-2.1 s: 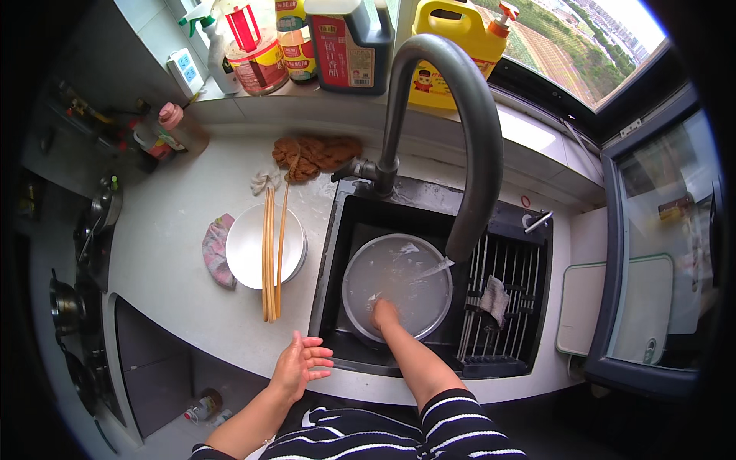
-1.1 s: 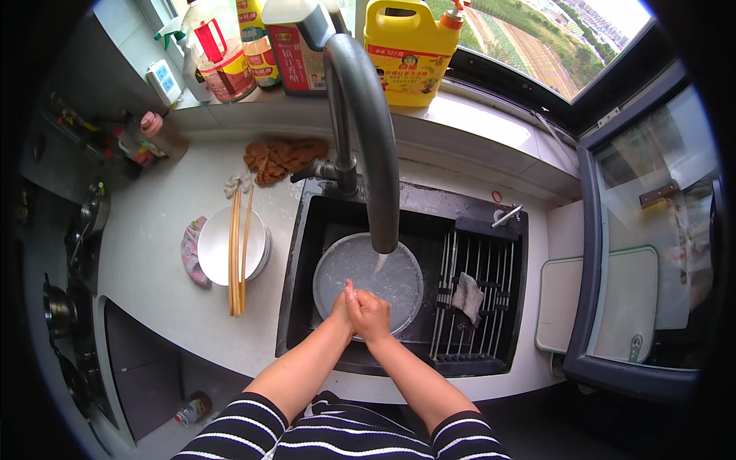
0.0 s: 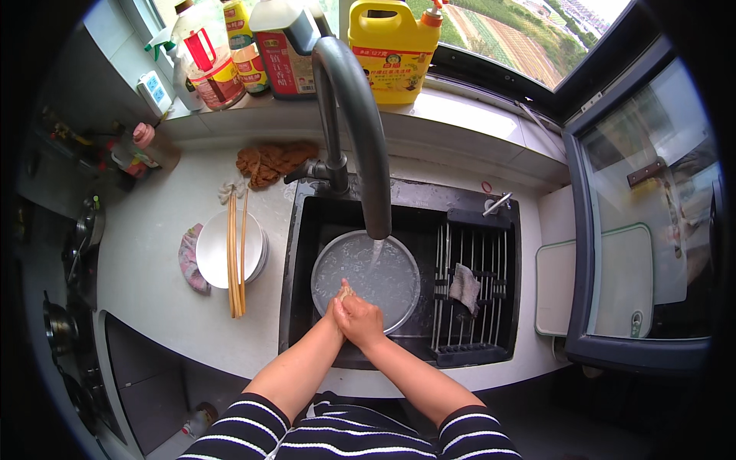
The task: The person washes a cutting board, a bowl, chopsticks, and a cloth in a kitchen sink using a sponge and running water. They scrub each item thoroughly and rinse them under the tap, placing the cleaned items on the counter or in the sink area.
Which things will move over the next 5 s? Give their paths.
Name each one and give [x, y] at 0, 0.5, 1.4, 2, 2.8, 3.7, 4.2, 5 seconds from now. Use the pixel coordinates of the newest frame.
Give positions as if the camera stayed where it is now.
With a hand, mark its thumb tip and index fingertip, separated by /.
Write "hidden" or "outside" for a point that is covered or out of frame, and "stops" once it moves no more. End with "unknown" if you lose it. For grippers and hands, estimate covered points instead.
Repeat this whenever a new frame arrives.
beige cloth: [346, 293] [362, 310] [361, 276] [369, 282] [372, 262] hidden hidden hidden
left hand: [347, 282]/[359, 292] [356, 284]/[368, 295] [359, 268]/[366, 276] [361, 248]/[370, 259] [343, 244]/[352, 248] [378, 253]/[391, 264] [353, 244]/[367, 264] [361, 262]/[367, 272]
right hand: [338, 302]/[348, 311] [365, 281]/[371, 291] [345, 286]/[355, 295] [386, 256]/[392, 264] [394, 241]/[381, 250] [373, 260]/[380, 272] [347, 263]/[356, 275] [354, 268]/[359, 281]

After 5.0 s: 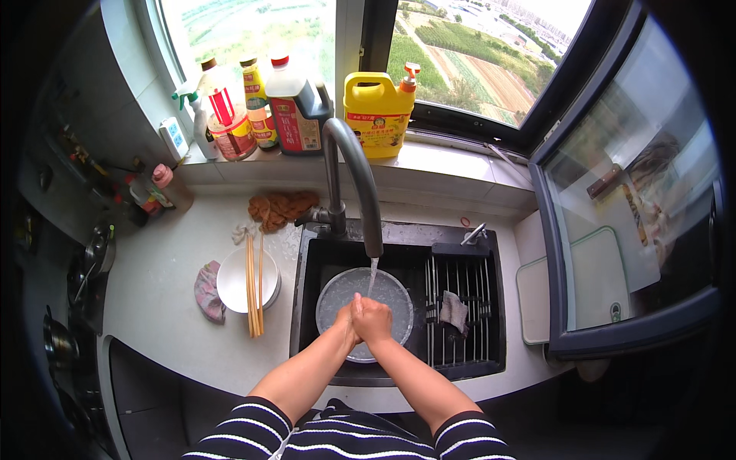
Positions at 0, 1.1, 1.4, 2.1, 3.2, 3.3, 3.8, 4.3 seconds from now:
beige cloth: hidden [370, 312] [364, 310] [358, 284] [369, 316] [370, 319] stops
left hand: [360, 294]/[366, 302] [368, 301]/[375, 291] [347, 289]/[353, 298] [327, 274]/[338, 273] [359, 293]/[364, 304] [366, 288]/[372, 301] [356, 287]/[365, 298] [365, 288]/[376, 296]
right hand: [355, 296]/[360, 308] [381, 293]/[377, 287] [378, 292]/[378, 288] [393, 288]/[392, 288] [362, 294]/[364, 307] [376, 287]/[375, 302] [356, 297]/[358, 310] [378, 280]/[375, 293]

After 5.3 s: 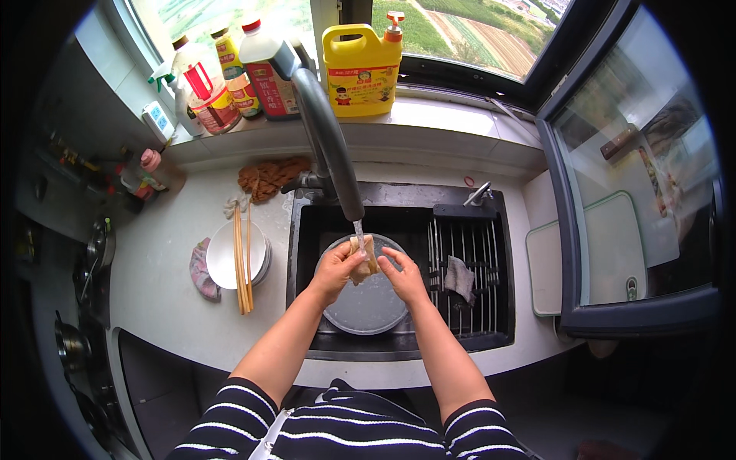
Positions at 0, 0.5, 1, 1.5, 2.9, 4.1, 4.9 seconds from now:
beige cloth: [362, 258] [352, 273] [353, 267] [350, 262] [368, 278] [373, 288] hidden
left hand: [363, 253]/[368, 243] [350, 246]/[360, 245] [352, 241]/[363, 240] [334, 233]/[344, 228] [348, 251]/[359, 267] [373, 256]/[379, 263] [326, 234]/[357, 240]
right hand: [381, 255]/[383, 260] [365, 270]/[359, 266] [365, 265]/[360, 263] [372, 287]/[371, 286] [367, 243]/[359, 252] [379, 256]/[384, 268] [342, 262]/[345, 244]

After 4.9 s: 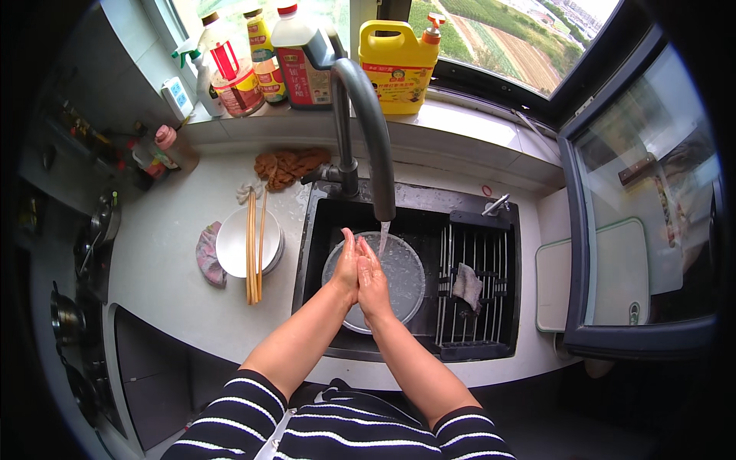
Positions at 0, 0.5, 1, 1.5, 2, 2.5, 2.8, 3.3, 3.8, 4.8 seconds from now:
beige cloth: hidden hidden [380, 257] hidden hidden hidden hidden [383, 285] [367, 283] [240, 246]
left hand: [345, 230]/[374, 238] [352, 243]/[364, 250] [305, 170]/[296, 177] [362, 265]/[357, 256] [372, 296]/[360, 275] [377, 295]/[370, 285] [375, 291]/[370, 284] [389, 298]/[379, 265] [308, 272]/[324, 267] [217, 250]/[214, 236]
right hand: [359, 259]/[363, 241] [400, 240]/[383, 249] [397, 236]/[377, 232] [391, 250]/[379, 259] [390, 254]/[386, 276] [399, 267]/[393, 287] [401, 269]/[391, 291] [390, 294]/[386, 263] [443, 291]/[442, 281] [324, 274]/[320, 264]

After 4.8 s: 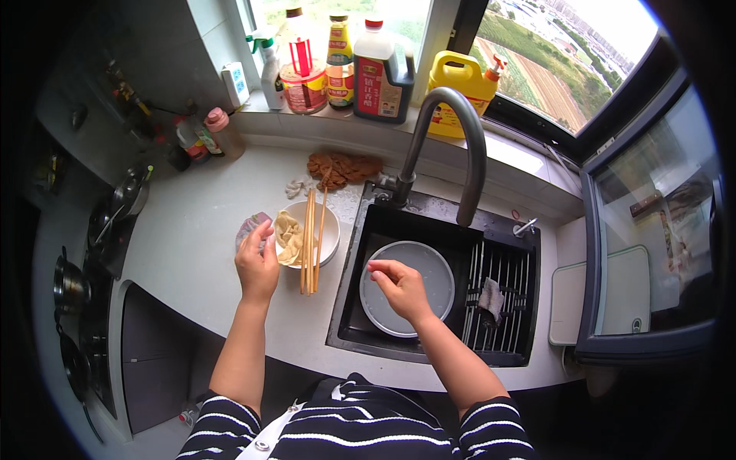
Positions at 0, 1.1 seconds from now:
left hand: [271, 238]/[270, 224] [362, 310]/[362, 307]
right hand: [376, 273]/[371, 264] [475, 300]/[475, 297]

